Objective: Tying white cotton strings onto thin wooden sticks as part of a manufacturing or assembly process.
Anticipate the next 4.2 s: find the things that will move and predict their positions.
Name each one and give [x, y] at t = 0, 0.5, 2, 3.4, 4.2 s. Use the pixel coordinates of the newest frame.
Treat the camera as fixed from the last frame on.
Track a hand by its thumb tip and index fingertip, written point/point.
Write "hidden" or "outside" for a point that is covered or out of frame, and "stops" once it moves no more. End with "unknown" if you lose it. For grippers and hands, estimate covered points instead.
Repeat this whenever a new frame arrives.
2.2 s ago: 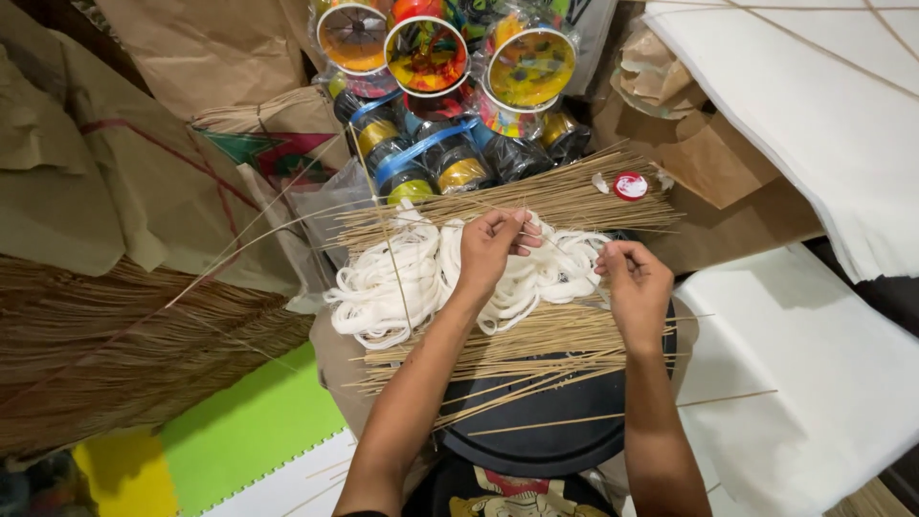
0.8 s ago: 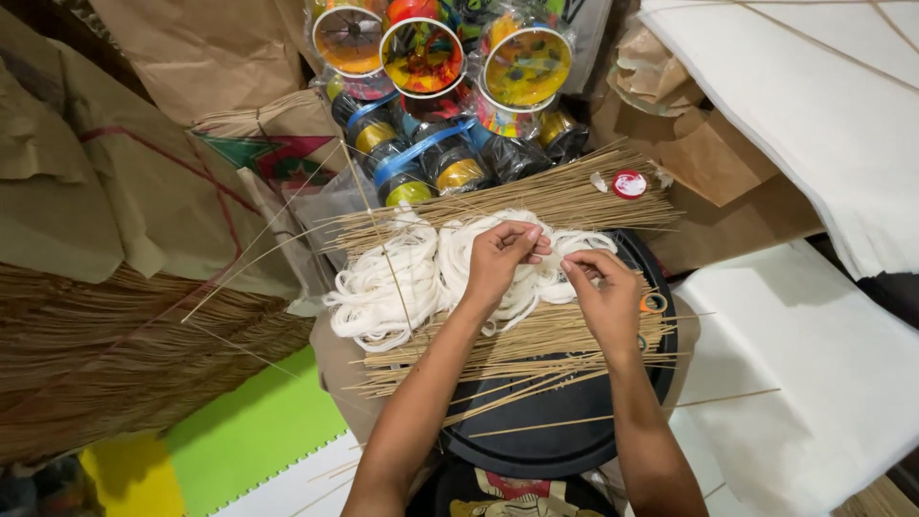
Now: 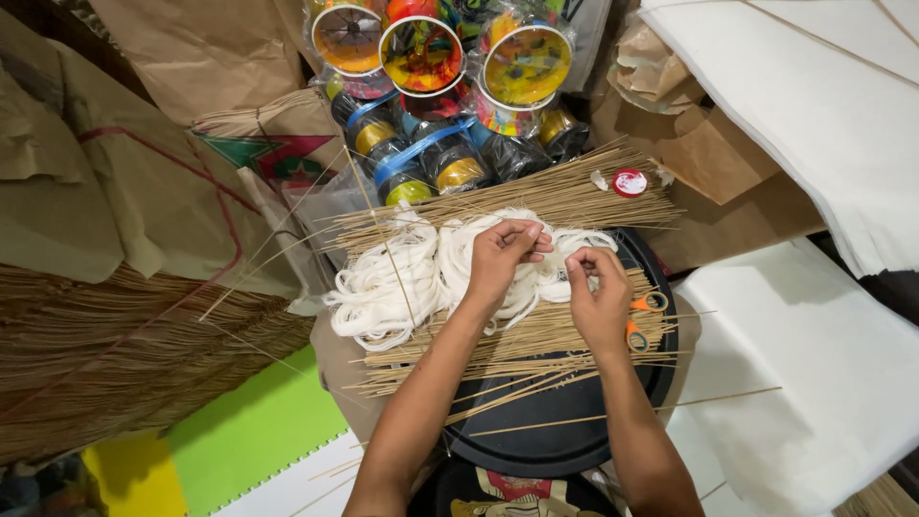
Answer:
right hand: [572, 258]/[572, 262] [581, 254]/[577, 257] [563, 261]/[563, 258] [592, 254]/[594, 255] [582, 258]/[581, 257]

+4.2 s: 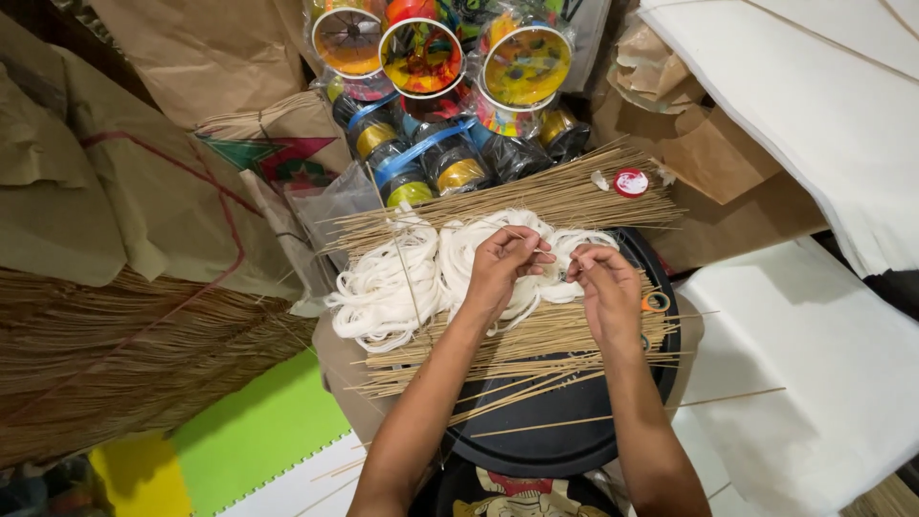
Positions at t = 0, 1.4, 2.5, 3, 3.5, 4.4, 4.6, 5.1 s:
cross-shaped kite frame of thin sticks and string: [406, 273] [392, 269] [386, 271] [395, 270] [390, 272] [403, 276] [398, 277] [438, 278]
left hand: [535, 238]/[536, 236] [550, 252]/[550, 243] [555, 253]/[556, 249] [554, 255]/[551, 248] [553, 256]/[552, 249] [561, 263]/[560, 255] [560, 260]/[559, 251] [549, 279]/[559, 259]
right hand: [583, 259]/[582, 258] [559, 269]/[560, 263] [571, 263]/[569, 258] [570, 267]/[569, 261] [575, 267]/[575, 265] [585, 256]/[586, 256] [580, 262]/[579, 261] [580, 263]/[577, 260]

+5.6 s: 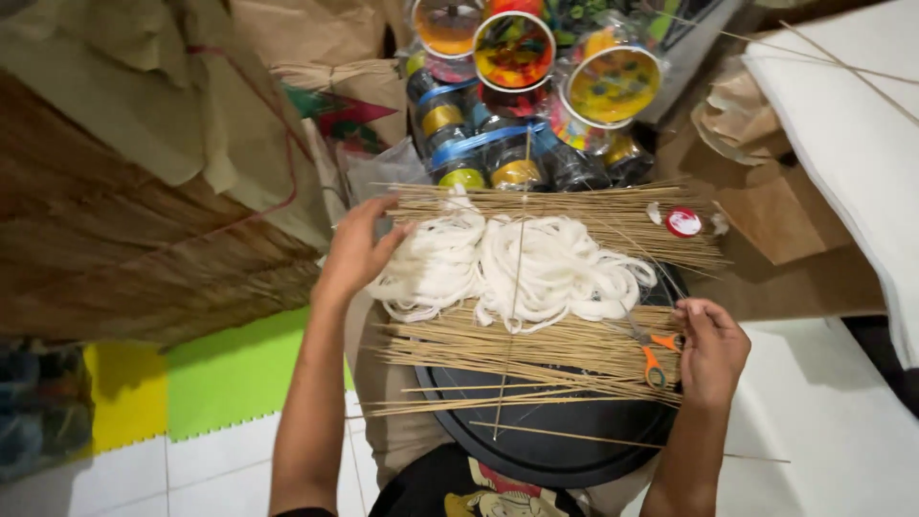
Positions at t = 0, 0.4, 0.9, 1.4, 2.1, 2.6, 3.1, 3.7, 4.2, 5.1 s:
cross-shaped kite frame of thin sticks and string: [518, 276] [560, 274] [589, 268] [594, 268] [456, 261] [447, 260] [436, 264] [433, 266] stops
left hand: [408, 228]/[399, 199] [427, 209]/[429, 203] [439, 195]/[438, 187] [445, 197]/[442, 187] [600, 251]/[603, 222] [592, 253]/[589, 238] [583, 245]/[579, 233] stops
right hand: [693, 307]/[694, 305] [731, 327]/[730, 327] [757, 342]/[758, 343] [763, 343]/[763, 345] [629, 264]/[627, 261] [619, 262]/[617, 261] [606, 261]/[604, 261] [605, 262]/[602, 261] stops

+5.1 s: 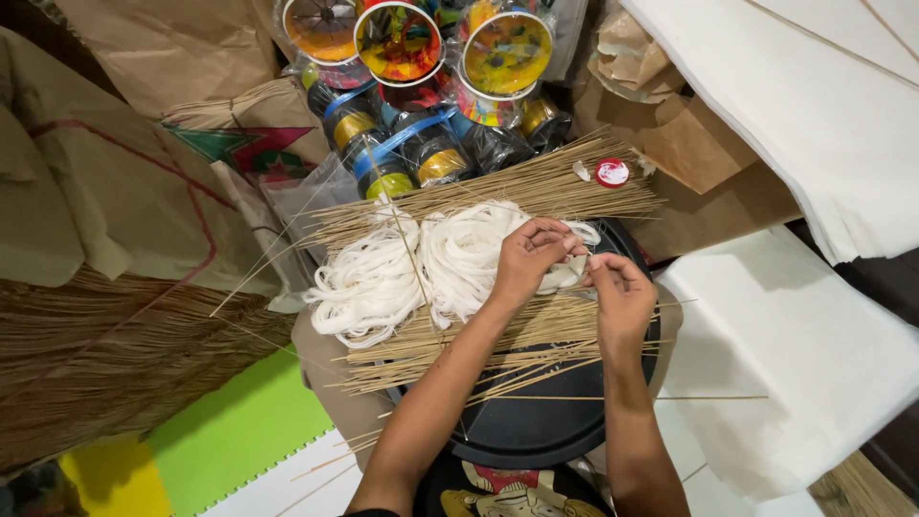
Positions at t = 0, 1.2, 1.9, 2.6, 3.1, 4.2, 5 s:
left hand: [573, 242]/[568, 229] [580, 249]/[565, 230] [584, 252]/[564, 230] [587, 265]/[566, 234] stops

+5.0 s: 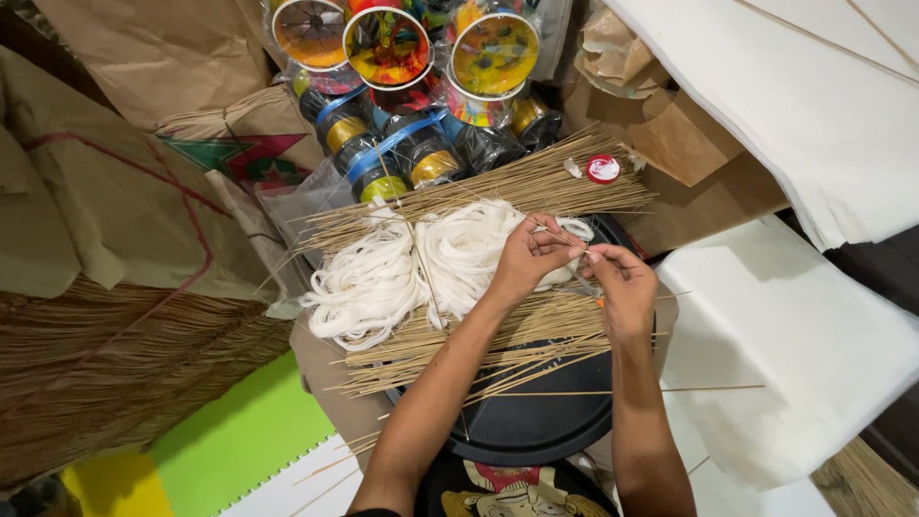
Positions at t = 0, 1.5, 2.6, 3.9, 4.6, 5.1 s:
left hand: [581, 254]/[559, 228] [582, 252]/[559, 228] [574, 262]/[560, 238] [565, 249]/[550, 231] [555, 258]/[568, 232] [521, 269]/[524, 264]
right hand: [589, 256]/[591, 248] [595, 253]/[597, 250] [587, 263]/[585, 259] [578, 269]/[576, 262] [563, 258]/[563, 251] [539, 317]/[544, 304]

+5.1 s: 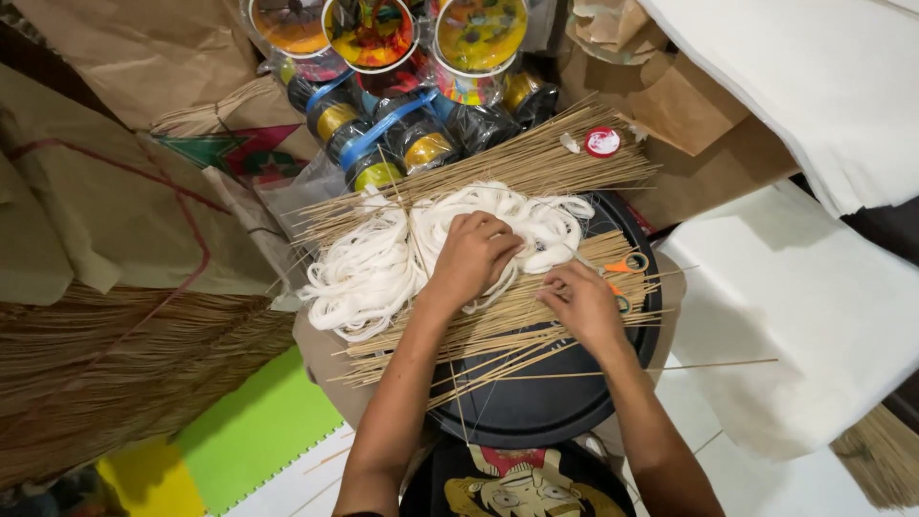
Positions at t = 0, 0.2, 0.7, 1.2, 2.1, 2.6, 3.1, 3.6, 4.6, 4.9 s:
left hand: [517, 250]/[519, 245] [521, 258]/[521, 254] [521, 254]/[523, 237] [573, 263]/[576, 245] [631, 333]/[622, 328] [644, 292]/[635, 308] [676, 280]/[685, 285] [622, 333]/[635, 333] [639, 290]/[615, 297] [627, 289]/[621, 290]
right hand: [539, 298]/[544, 284] [538, 294]/[541, 291] [554, 285]/[553, 286] [568, 298]/[570, 285] [654, 315]/[655, 311] [705, 297]/[742, 257] [610, 300]/[608, 300] [589, 290]/[586, 296] [691, 300]/[682, 278] [680, 327]/[666, 307]

